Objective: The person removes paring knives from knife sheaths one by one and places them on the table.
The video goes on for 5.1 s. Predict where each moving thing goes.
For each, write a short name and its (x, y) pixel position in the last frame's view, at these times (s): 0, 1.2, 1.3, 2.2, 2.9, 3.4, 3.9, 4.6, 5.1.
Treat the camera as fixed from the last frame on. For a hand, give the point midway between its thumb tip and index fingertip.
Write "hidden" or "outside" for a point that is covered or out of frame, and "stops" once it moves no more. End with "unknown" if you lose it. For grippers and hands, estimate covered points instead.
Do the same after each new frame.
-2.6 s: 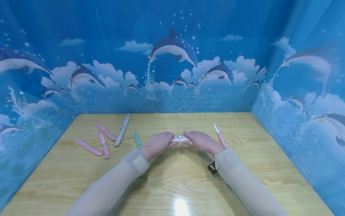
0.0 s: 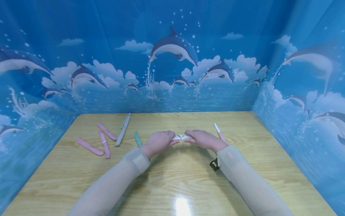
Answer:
white knife sheath: (193, 137) (193, 138) (194, 138) (195, 137) (195, 137) (196, 136) (198, 137) stops

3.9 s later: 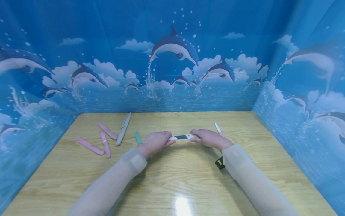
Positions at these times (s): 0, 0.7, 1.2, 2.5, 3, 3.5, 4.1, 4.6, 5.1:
white-handled knife with dark blade: (176, 137) (175, 137) (175, 137) (173, 138) (173, 138) (164, 137) (160, 133) (162, 131) (170, 131)
white knife sheath: (199, 136) (201, 136) (201, 136) (203, 136) (204, 136) (206, 134) (207, 132) (207, 133) (203, 134)
left hand: (171, 142) (170, 142) (170, 142) (169, 142) (168, 142) (160, 142) (157, 138) (159, 138) (166, 138)
right hand: (189, 139) (192, 140) (192, 140) (193, 140) (194, 140) (197, 137) (199, 133) (201, 135) (198, 135)

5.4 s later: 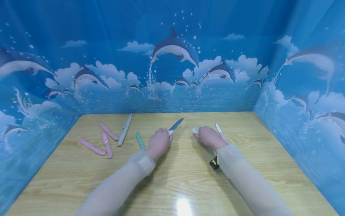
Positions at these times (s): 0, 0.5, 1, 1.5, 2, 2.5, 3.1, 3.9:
white-handled knife with dark blade: (171, 131) (171, 134) (173, 136) (175, 137) (177, 137) stops
white knife sheath: (201, 136) (196, 140) (193, 141) (191, 141) stops
left hand: (168, 137) (167, 140) (169, 141) (174, 144) (176, 145) (178, 146) stops
right hand: (197, 137) (193, 139) (190, 139) (189, 142) stops

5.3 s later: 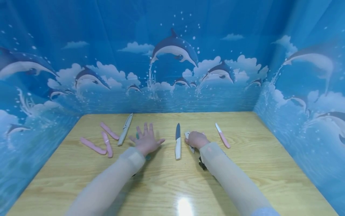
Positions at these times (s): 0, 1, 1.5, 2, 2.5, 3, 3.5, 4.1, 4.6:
green-handled paring knife: (143, 146) (143, 146) (143, 146) (144, 146) (145, 145) (144, 143) (143, 141) (144, 139) (145, 137)
mint green knife sheath: (140, 138) (140, 138) (140, 138) (141, 138) (148, 137) (149, 134) (151, 133) (150, 132) (151, 129)
left hand: (157, 131) (144, 140) (144, 147) (143, 150) (144, 151) (142, 145) (139, 138) (139, 140) (143, 138)

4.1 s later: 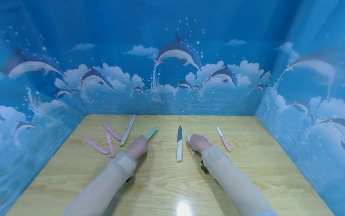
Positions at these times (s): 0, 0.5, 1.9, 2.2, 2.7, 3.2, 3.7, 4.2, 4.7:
green-handled paring knife: (146, 140) (147, 138) (156, 140) (160, 140) (164, 140) (166, 141) (168, 143) stops
mint green knife sheath: (152, 133) (153, 130) (165, 134) (170, 135) (172, 136) (174, 138) (178, 141) stops
left hand: (141, 141) (145, 139) (157, 141) (161, 142) (165, 142) (167, 143) (169, 146) stops
right hand: (190, 146) (190, 145) (186, 130) (180, 133) (174, 139) (173, 141) (174, 144) stops

